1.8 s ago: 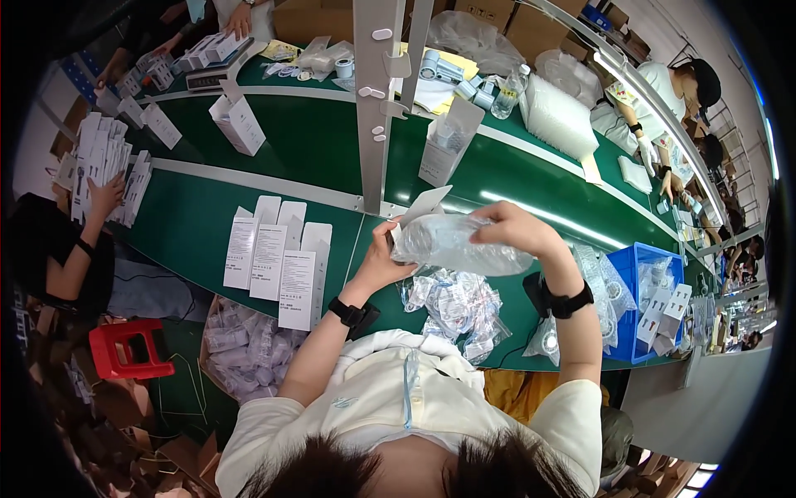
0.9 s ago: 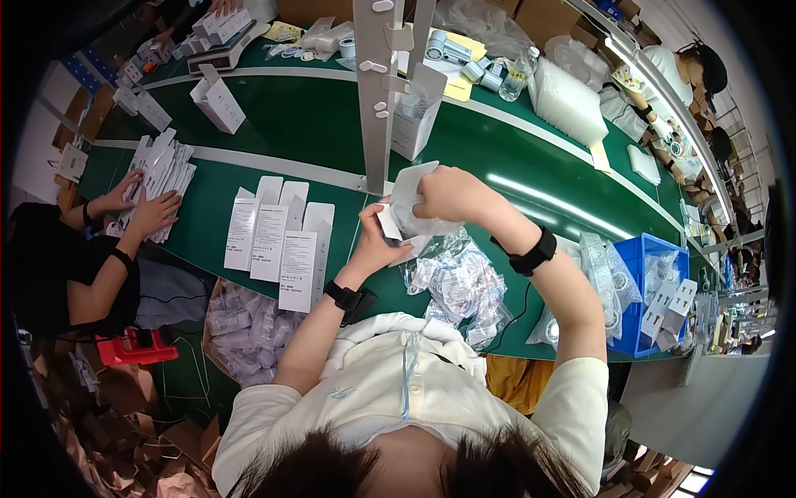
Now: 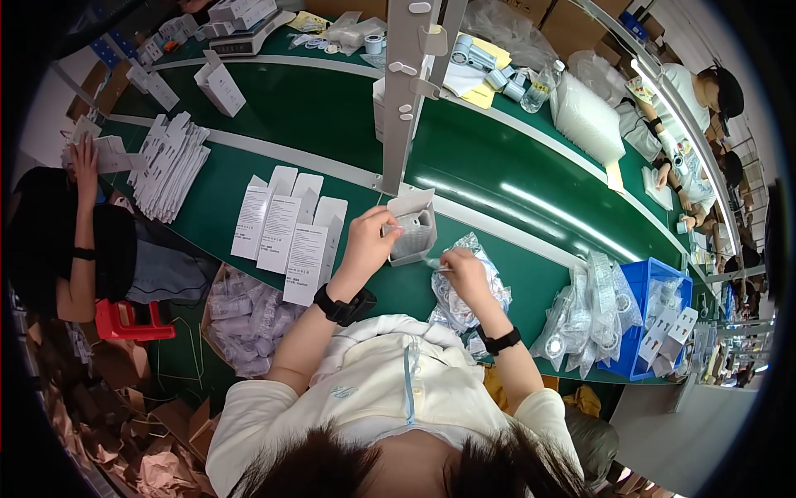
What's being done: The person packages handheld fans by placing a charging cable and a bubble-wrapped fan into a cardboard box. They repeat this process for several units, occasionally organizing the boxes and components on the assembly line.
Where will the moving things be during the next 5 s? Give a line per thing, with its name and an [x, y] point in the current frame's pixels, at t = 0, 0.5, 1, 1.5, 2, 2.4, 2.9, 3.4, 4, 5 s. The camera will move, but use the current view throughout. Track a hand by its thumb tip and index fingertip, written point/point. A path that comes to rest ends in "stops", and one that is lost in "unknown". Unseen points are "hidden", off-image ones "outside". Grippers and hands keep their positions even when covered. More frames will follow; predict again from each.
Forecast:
white cardboard box: [412, 229] [412, 218] [406, 230] [558, 165] [373, 108] stops
white cardboard box: [312, 255] [312, 255] [315, 245] [396, 258] [418, 242] [453, 224] [431, 232] [428, 234] stops
bubble-wrapped handheld fan: [412, 225] [414, 226] [417, 227] [543, 163] [522, 155] hidden hidden hidden hidden hidden
bubble-wrapped handheld fan: hidden hidden [606, 298] [606, 298] [589, 287] [597, 256] [503, 198] [432, 240] [420, 238] hidden
bagged charging cable: [445, 263] [412, 238] [412, 248] hidden hidden hidden hidden hidden hidden hidden
bagged charging cable: hidden hidden hidden hidden hidden hidden hidden [467, 252] [489, 246] [412, 254]
left hand: [399, 234]/[392, 227] [398, 228]/[395, 220] [316, 272]/[305, 233] [384, 289]/[397, 240] [411, 261]/[401, 205] [438, 265]/[436, 221] [451, 256]/[422, 223] [421, 268]/[411, 230] [408, 237]/[403, 231] [412, 240]/[408, 236]
right hand: [443, 274]/[444, 260] [407, 259]/[407, 246] [408, 251]/[446, 207] [515, 180]/[552, 167] [585, 284]/[596, 278] [586, 259]/[609, 221] [470, 209]/[520, 190] [480, 251]/[490, 234] [505, 242]/[518, 233] [427, 280]/[428, 261]

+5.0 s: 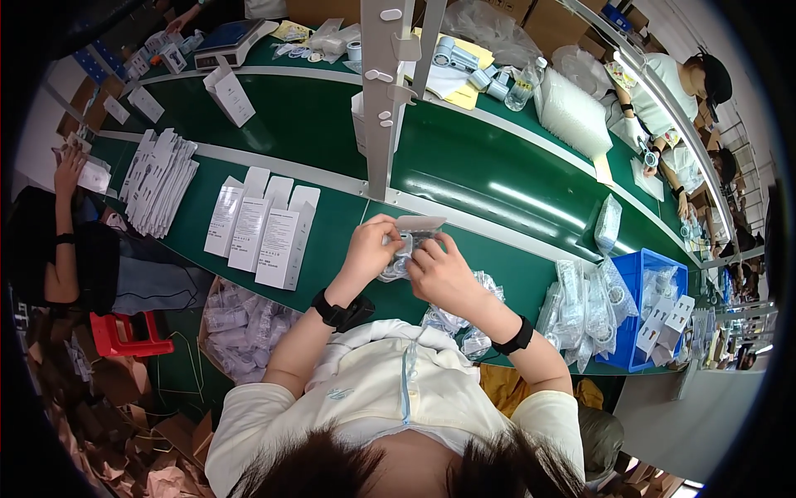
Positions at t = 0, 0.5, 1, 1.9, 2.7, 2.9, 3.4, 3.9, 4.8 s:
white cardboard box: [410, 243] [415, 243] [279, 112] stops
white cardboard box: [285, 242] [285, 242] [290, 233] [400, 271] [448, 217] [435, 213] [414, 225] [419, 238] [478, 152]
bubble-wrapped handheld fan: [607, 224] [607, 224] [607, 224] [573, 197] [520, 214] [495, 203] [416, 224] [418, 234] [417, 236]
bagged charging cable: [400, 259] [401, 258] [417, 257] [417, 257] hidden hidden hidden hidden hidden
bagged charging cable: hidden hidden hidden hidden hidden hidden [468, 282] [483, 255] [474, 158]
left hand: [400, 245]/[395, 241] [399, 246]/[394, 240] [294, 245]/[273, 209] [403, 278]/[397, 235] [442, 258]/[430, 220] [441, 257]/[419, 222] [414, 259]/[389, 217] [409, 246]/[406, 238] [386, 236]/[379, 209]
right hand: [416, 284]/[416, 265] [402, 282]/[407, 270] [415, 273]/[445, 225] [562, 186]/[578, 177] [544, 211]/[547, 199] [485, 211]/[519, 206] [454, 285]/[457, 266] [481, 263]/[493, 255] [427, 271]/[433, 242]

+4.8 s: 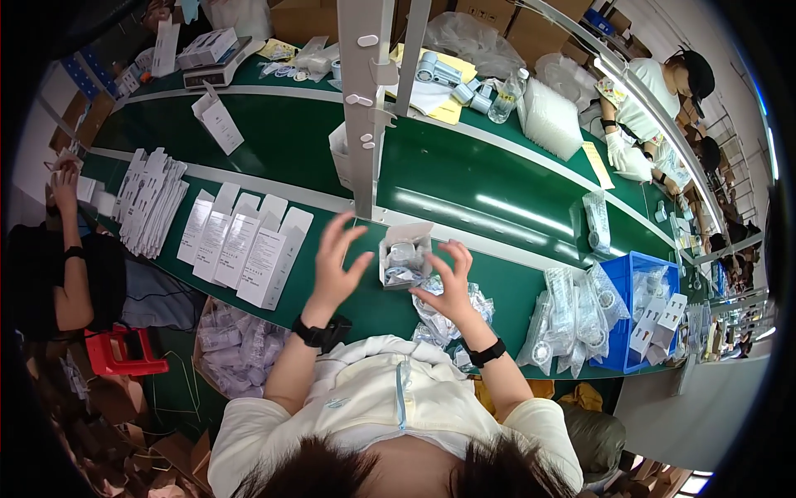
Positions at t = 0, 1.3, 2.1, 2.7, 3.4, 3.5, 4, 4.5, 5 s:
white cardboard box: [271, 259] [390, 281] [400, 259] [389, 259] [398, 274] [399, 274] [386, 273] [500, 184] [392, 149]
white cardboard box: [240, 247] [240, 247] [240, 247] [240, 247] [240, 247] [240, 247] [240, 247] [352, 277] [377, 287]
bubble-wrapped handheld fan: [597, 222] [555, 199] [536, 216] [405, 234] [398, 277] [398, 275] [393, 273] [490, 181] [493, 163]
bagged charging cable: hidden hidden hidden hidden [458, 274] [470, 268] [378, 282] hidden hidden
left hand: [371, 256]/[363, 229] [385, 303]/[371, 257] [398, 284]/[397, 230] [409, 283]/[382, 255] [388, 282]/[383, 273] [387, 272]/[383, 265] [342, 256]/[320, 220] [356, 311]/[339, 262] [378, 287]/[370, 255]
right hand: [413, 288]/[418, 260] [544, 230]/[555, 207] [550, 215]/[558, 202] [417, 258]/[424, 228] [451, 288]/[460, 262] [461, 276]/[486, 250] [398, 294]/[412, 262] [471, 214]/[505, 191] [551, 285]/[562, 277]

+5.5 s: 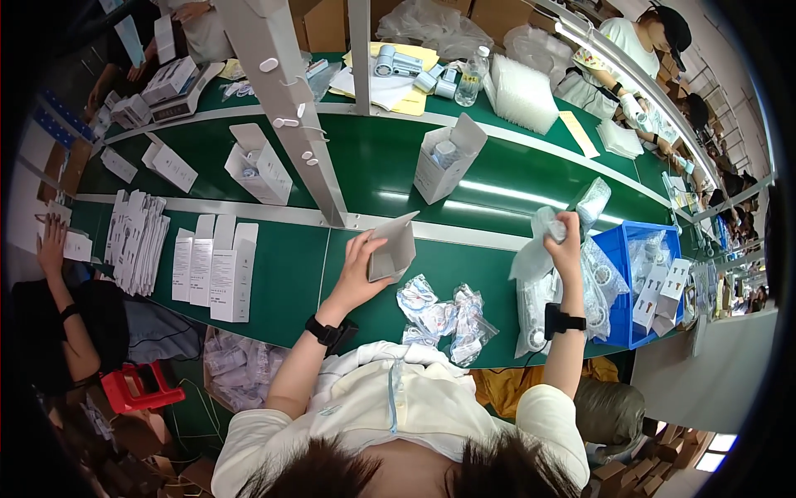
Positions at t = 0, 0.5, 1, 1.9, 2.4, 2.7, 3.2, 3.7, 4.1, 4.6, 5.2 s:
white cardboard box: [392, 249] [387, 259] [369, 258] [366, 267] [366, 262] [371, 265] [367, 250] [287, 162] stops
white cardboard box: [231, 276] [231, 276] [231, 276] [231, 276] [231, 276] [231, 276] [258, 278] [335, 304] [361, 280] [402, 238] [384, 270]
bubble-wrapped handheld fan: [539, 245] [393, 242] [368, 266] [366, 261] [365, 256] [364, 254] [363, 250] [409, 153] stops
bubble-wrapped handheld fan: [592, 202] [592, 202] [592, 202] [592, 202] [592, 202] [592, 202] [592, 202] [592, 202] [499, 174] [455, 204] [377, 299]
bagged charging cable: hidden hidden [417, 298] [382, 282] [372, 282] [372, 281] [377, 268] hidden hidden hidden hidden
left hand: [387, 278]/[376, 237] [405, 275]/[373, 239] [386, 286]/[353, 245] [368, 261]/[363, 256] [368, 261]/[365, 255] [370, 265]/[368, 257] [280, 302]/[257, 270] [331, 297]/[309, 264] [358, 296]/[346, 250] [407, 277]/[392, 243] [388, 300]/[363, 270]
right hand: [543, 238]/[550, 221] [408, 237]/[414, 223] [427, 263]/[430, 239] [407, 280]/[404, 271] [381, 298]/[376, 276] [383, 306]/[372, 280] [375, 283]/[389, 227] [445, 178]/[462, 154] [500, 183]/[525, 176] [484, 218]/[496, 198] [474, 336]/[486, 307]

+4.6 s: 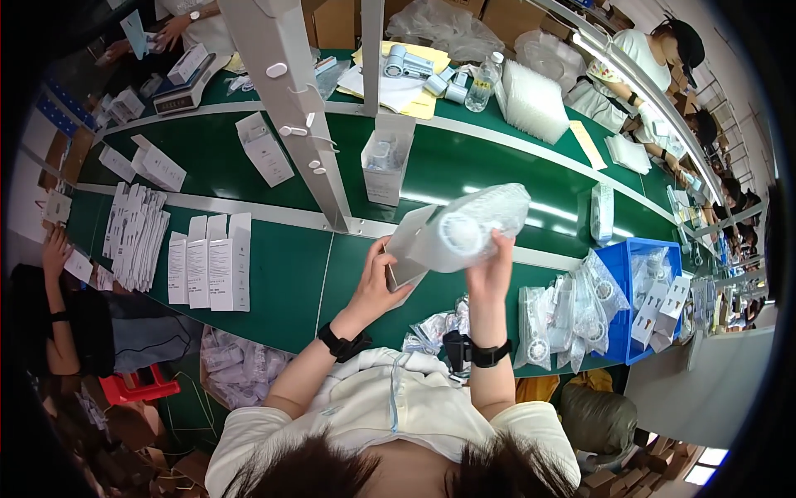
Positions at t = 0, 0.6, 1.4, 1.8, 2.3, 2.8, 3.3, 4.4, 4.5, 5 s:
white cardboard box: [408, 249] [388, 287] [386, 285] [378, 283] [468, 182] [264, 158] stops
white cardboard box: [228, 268] [228, 268] [228, 268] [228, 268] [343, 295] [349, 299] [412, 239] [389, 263] stops
bubble-wrapped handheld fan: [470, 228] [387, 320] [373, 333] hidden hidden hidden hidden hidden hidden hidden
bubble-wrapped handheld fan: [602, 213] [602, 213] [602, 213] [602, 213] [602, 213] [541, 191] [500, 227] [386, 285] [384, 282] hidden
bagged charging cable: hidden [468, 324] [387, 313] [378, 296] [458, 183] [447, 172] stops
bagged charging cable: hidden hidden hidden hidden hidden [471, 318] [471, 318] [471, 311] [466, 307] [387, 277]
left hand: [411, 287]/[397, 253] [391, 310]/[367, 280] [376, 282]/[370, 276] [327, 265]/[306, 239] [348, 319]/[321, 276] [354, 306]/[340, 266] [410, 280]/[398, 239] [395, 287]/[374, 255] [389, 283]/[374, 259] [375, 261]/[366, 257]
right hand: [492, 232]/[505, 211] [474, 346]/[487, 317] [407, 316]/[395, 307] [384, 316]/[383, 283] [448, 210]/[481, 177] [524, 221]/[542, 200] [494, 223]/[512, 202] [469, 334]/[481, 305] [468, 328]/[481, 303] [421, 286]/[407, 275]

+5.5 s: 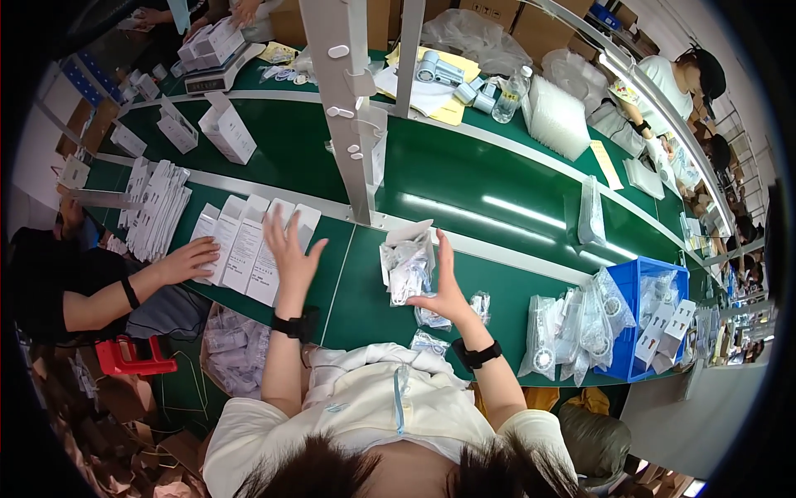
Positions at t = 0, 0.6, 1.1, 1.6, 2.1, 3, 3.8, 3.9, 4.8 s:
white cardboard box: [405, 255] [403, 254] [400, 248] [402, 245] [397, 233] [421, 134] stops
white cardboard box: [277, 259] [277, 259] [277, 259] [277, 259] [285, 264] [360, 290] [423, 244] [408, 247] [389, 265]
bubble-wrapped handheld fan: [591, 212] [591, 212] [591, 212] [591, 212] [591, 212] [515, 185] [498, 238] [469, 230] [386, 273]
bagged charging cable: [409, 274] [431, 268] [399, 275] [395, 265] [404, 247] [419, 133] [419, 133] [419, 133] hidden
bagged charging cable: [479, 306] [479, 306] [479, 306] [479, 306] [479, 306] [479, 306] [479, 306] [478, 305] [472, 291]
left hand: [319, 239]/[297, 213] [390, 284]/[384, 262] [388, 256]/[383, 251] [387, 255]/[384, 251] [297, 284]/[292, 252] [358, 294]/[346, 255] [418, 277]/[409, 236] [416, 280]/[398, 244] [382, 285]/[379, 265]
right hand: [413, 293]/[435, 239] [424, 284]/[439, 249] [413, 274]/[406, 262] [394, 289]/[401, 276] [388, 278]/[421, 230] [513, 180]/[526, 171] [520, 238]/[528, 219] [500, 228]/[512, 216] [473, 294]/[487, 281]

